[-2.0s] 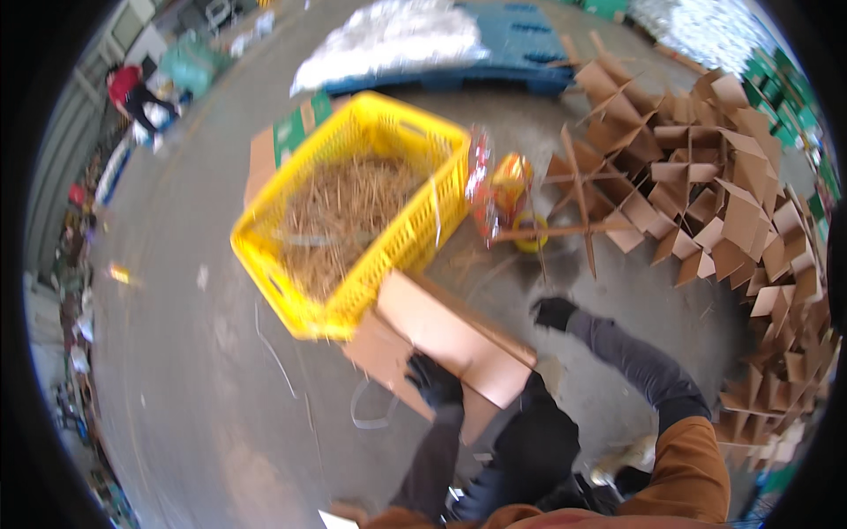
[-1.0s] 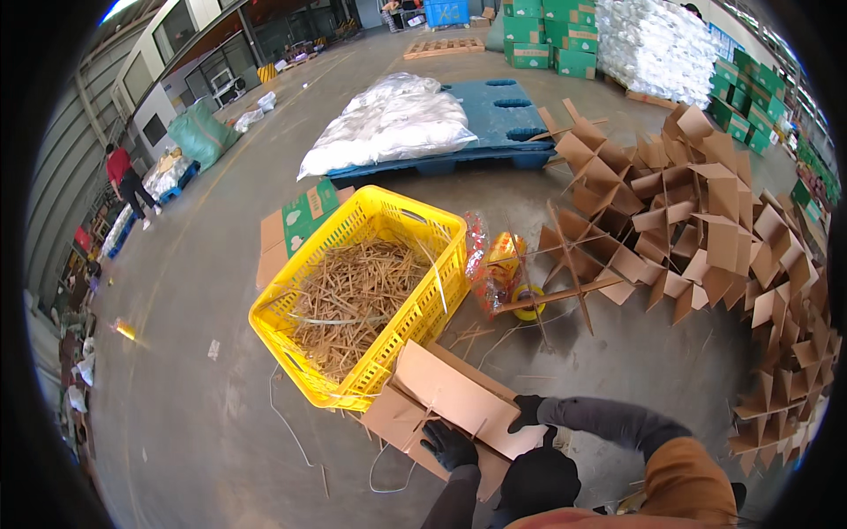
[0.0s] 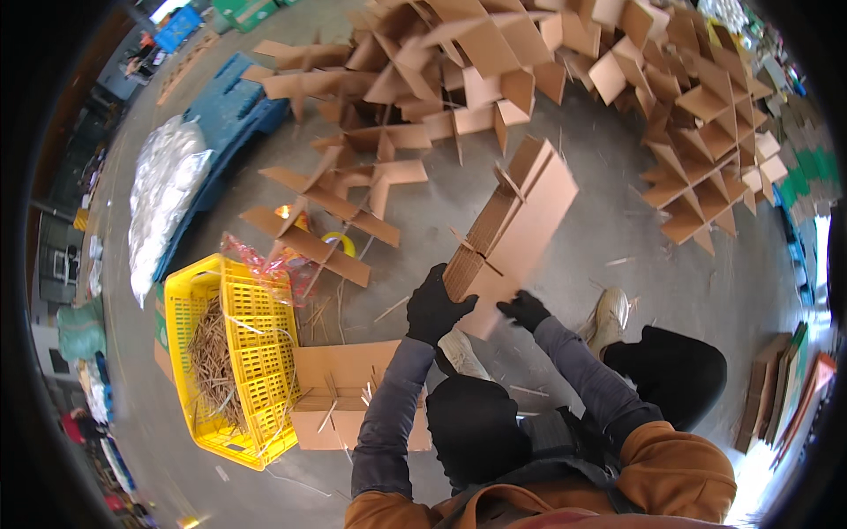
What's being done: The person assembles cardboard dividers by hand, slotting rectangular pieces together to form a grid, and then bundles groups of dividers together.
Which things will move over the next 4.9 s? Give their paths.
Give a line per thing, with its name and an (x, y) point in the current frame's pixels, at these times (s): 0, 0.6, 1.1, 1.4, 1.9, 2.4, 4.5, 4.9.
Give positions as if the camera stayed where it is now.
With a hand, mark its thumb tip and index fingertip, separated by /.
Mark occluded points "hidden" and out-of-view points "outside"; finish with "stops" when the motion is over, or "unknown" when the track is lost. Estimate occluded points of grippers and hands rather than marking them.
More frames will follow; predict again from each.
stack of slotted cardboard strips: (512, 231) (513, 252) (500, 264) (493, 267) (511, 288) (525, 280) (452, 243) (485, 240)
left hand: (478, 300)/(449, 272) (479, 310)/(458, 287) (478, 318)/(454, 294) (493, 291)/(483, 257) (505, 309)/(502, 264) (531, 306)/(521, 255) (466, 260)/(436, 220) (496, 279)/(478, 248)
right hand: (499, 303)/(509, 292) (505, 267)/(503, 263) (515, 232)/(518, 232) (518, 242)/(522, 245) (532, 272)/(538, 273) (554, 285)/(563, 286) (535, 367)/(547, 327) (526, 268)/(523, 277)

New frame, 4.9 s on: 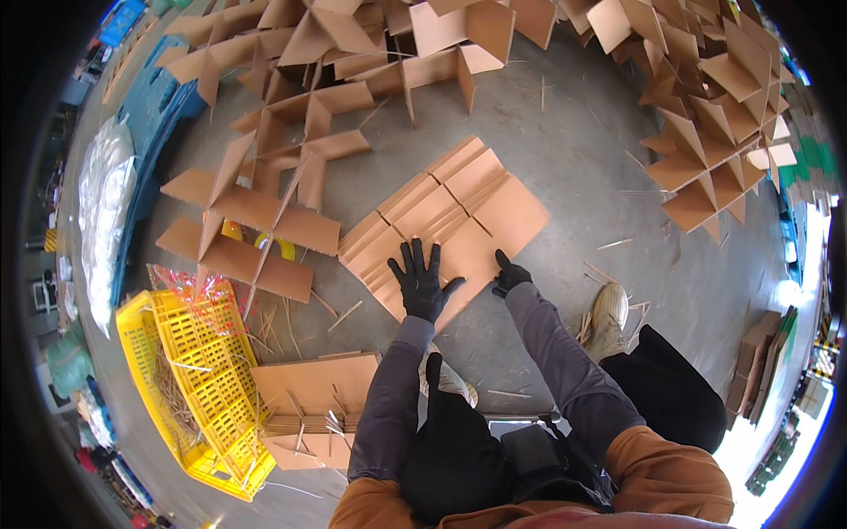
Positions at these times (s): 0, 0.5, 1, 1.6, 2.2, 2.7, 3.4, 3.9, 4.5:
stack of slotted cardboard strips: (443, 231) (449, 208) stops
cardboard grid divider: (492, 245) (558, 281) (538, 312) (610, 268) (563, 278) (591, 260) (607, 252) (588, 270) (579, 284)
slotted cardboard strip: hidden (463, 283) (522, 309) (600, 210) (544, 246) (577, 227) (589, 220) (581, 247) (581, 247)
slotted cardboard strip: hidden hidden hidden (484, 262) (533, 313) (562, 286) (560, 275) (561, 301) (562, 315)
slotted cardboard strip: hidden hidden hidden hidden (432, 228) (431, 250) (594, 249) (581, 268) (568, 282)
left hand: (460, 277)/(435, 243) (495, 267)/(493, 254) (528, 312)/(532, 304) (482, 261)/(478, 243) (543, 319)/(556, 311) (412, 260)/(397, 242) (544, 218)/(550, 200) (533, 310)/(541, 295) (531, 321)/(532, 315)
right hand: (496, 253)/(493, 262) (569, 275)/(577, 263) (535, 316)/(542, 313) (594, 321)/(602, 315) (555, 327)/(562, 329) (600, 300)/(622, 291) (600, 236)/(608, 228) (583, 254)/(586, 245) (568, 269)/(576, 262)

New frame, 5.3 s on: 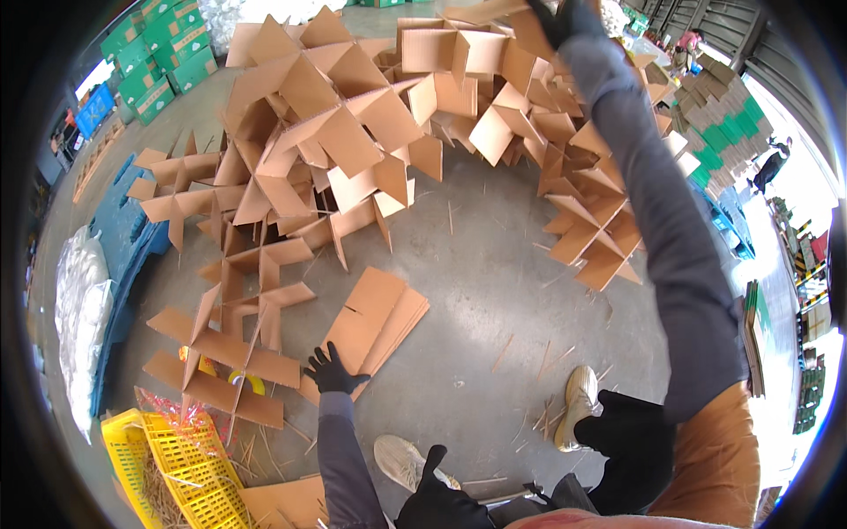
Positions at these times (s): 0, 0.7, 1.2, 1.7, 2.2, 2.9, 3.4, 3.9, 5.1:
cardboard grid divider: hidden (495, 375) (515, 348) (501, 369) (495, 380) (511, 365) (498, 324) (489, 352) (476, 378)
slotted cardboard strip: hidden (379, 350) (421, 319) (448, 371) (457, 367) (478, 344) (478, 300) (467, 327) (479, 347)
slotted cardboard strip: hidden hidden hidden (363, 338) (363, 338) (362, 337) (464, 383) (476, 385) (506, 394)
left hand: (366, 376)/(326, 341) (390, 352)/(339, 345) (401, 336)/(392, 329) (451, 375)/(455, 362) (456, 381)/(463, 369) (369, 359)/(337, 330) (464, 386)/(467, 379) (471, 391)/(474, 385) (466, 426)/(437, 366)
right hand: (533, 53)/(541, 42) (509, 356)/(511, 352) (526, 342)/(532, 332) (501, 361)/(510, 336) (490, 374)/(487, 342) (517, 411)/(534, 393) (521, 373)/(531, 359) (505, 390)/(516, 360) (512, 351)/(518, 331)

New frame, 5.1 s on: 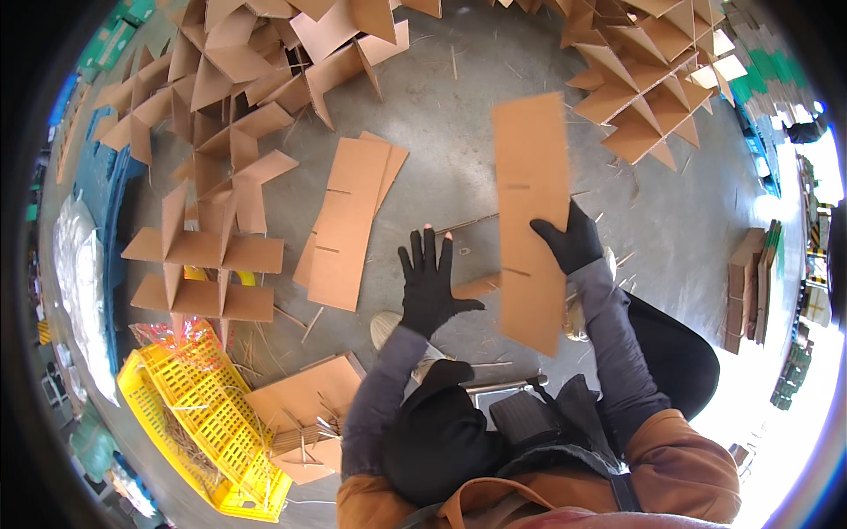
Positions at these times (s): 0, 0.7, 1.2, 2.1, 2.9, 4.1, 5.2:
cardboard grid divider: (492, 251) (529, 242) (513, 238) outside outside outside hidden
slotted cardboard strip: (532, 222) (504, 243) (491, 247) hidden hidden hidden hidden
cardboard grid divider: hidden hidden hidden hidden (504, 211) (460, 277) (446, 258)
slotted cardboard strip: (344, 222) (344, 222) (344, 222) (351, 216) (389, 234) (418, 273) (432, 237)
left hand: (478, 306)/(447, 235) (478, 299)/(466, 233) (462, 242)/(460, 216) (392, 253)/(341, 231) (388, 233)/(386, 217) (419, 272)/(426, 257) (333, 415)/(321, 430)
right hand: (536, 223)/(545, 200) (496, 222)/(505, 211) (486, 240)/(500, 233) unknown

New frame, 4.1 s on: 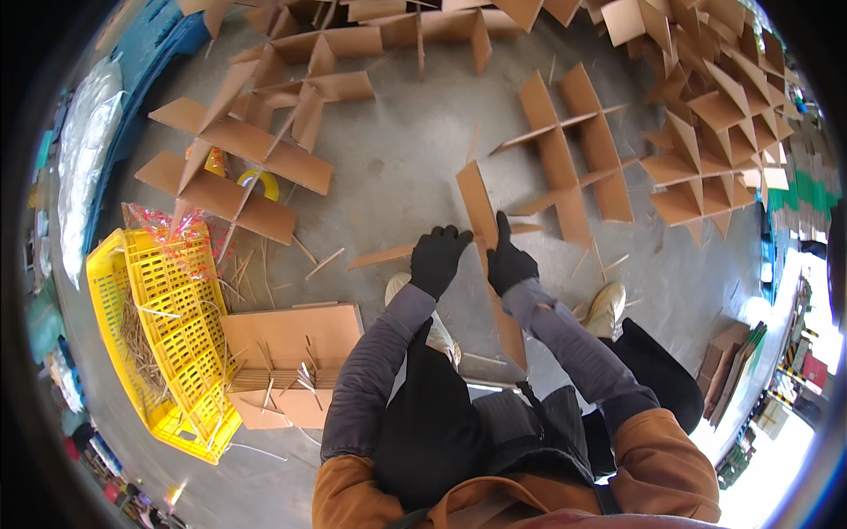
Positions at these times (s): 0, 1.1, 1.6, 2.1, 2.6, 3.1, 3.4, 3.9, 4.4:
cardboard grid divider: (573, 152) hidden (685, 408) stops
cardboard grid divider: (491, 262) (481, 240) stops
slotted cardboard strip: (443, 246) (464, 216) stops
stack of slotted cardboard strips: hidden (294, 329) (287, 328) (281, 356) (281, 346) (296, 322) (293, 329) (256, 284) (239, 256)
left hand: (453, 245)/(464, 232) (307, 368)/(288, 380) (309, 376)/(289, 391) (315, 376)/(293, 392) (315, 375)/(294, 391) (312, 372)/(290, 388) (311, 375)/(288, 390) (307, 376)/(286, 392) (298, 321)/(295, 295)

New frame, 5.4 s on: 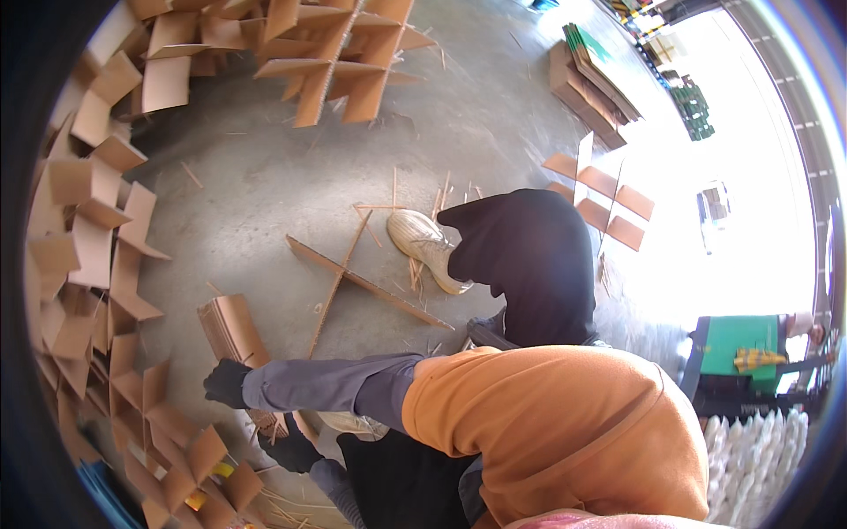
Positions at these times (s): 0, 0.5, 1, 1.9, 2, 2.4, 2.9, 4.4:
cardboard grid divider: (598, 196) (598, 196) (598, 196) (598, 196) (598, 196) (598, 196) (642, 190) (482, 71)
cardboard grid divider: (360, 280) (360, 280) (360, 280) (360, 280) (360, 280) (360, 280) (360, 280) (376, 216)
slotted cardboard strip: (339, 280) (339, 280) (339, 280) (339, 280) (339, 280) (339, 280) (339, 280) (332, 235)
stack of slotted cardboard strips: (251, 364) (281, 356) (280, 358) (262, 360) stops
bunch of thin cardboard scraps: hidden hidden hidden (321, 411) (303, 435) hidden hidden hidden
left hand: (288, 412)/(265, 423) (306, 396)/(280, 409) (307, 400)/(282, 414) (334, 415)/(306, 392) (329, 454)/(314, 428) outside (300, 465)/(280, 469) (368, 288)/(371, 279)
right hand: (218, 396)/(221, 386) (225, 326)/(227, 333) (260, 397)/(262, 381) (307, 422)/(296, 416) (288, 422)/(275, 420) (609, 109)/(603, 96) (644, 224)/(661, 231) (429, 257)/(436, 239)

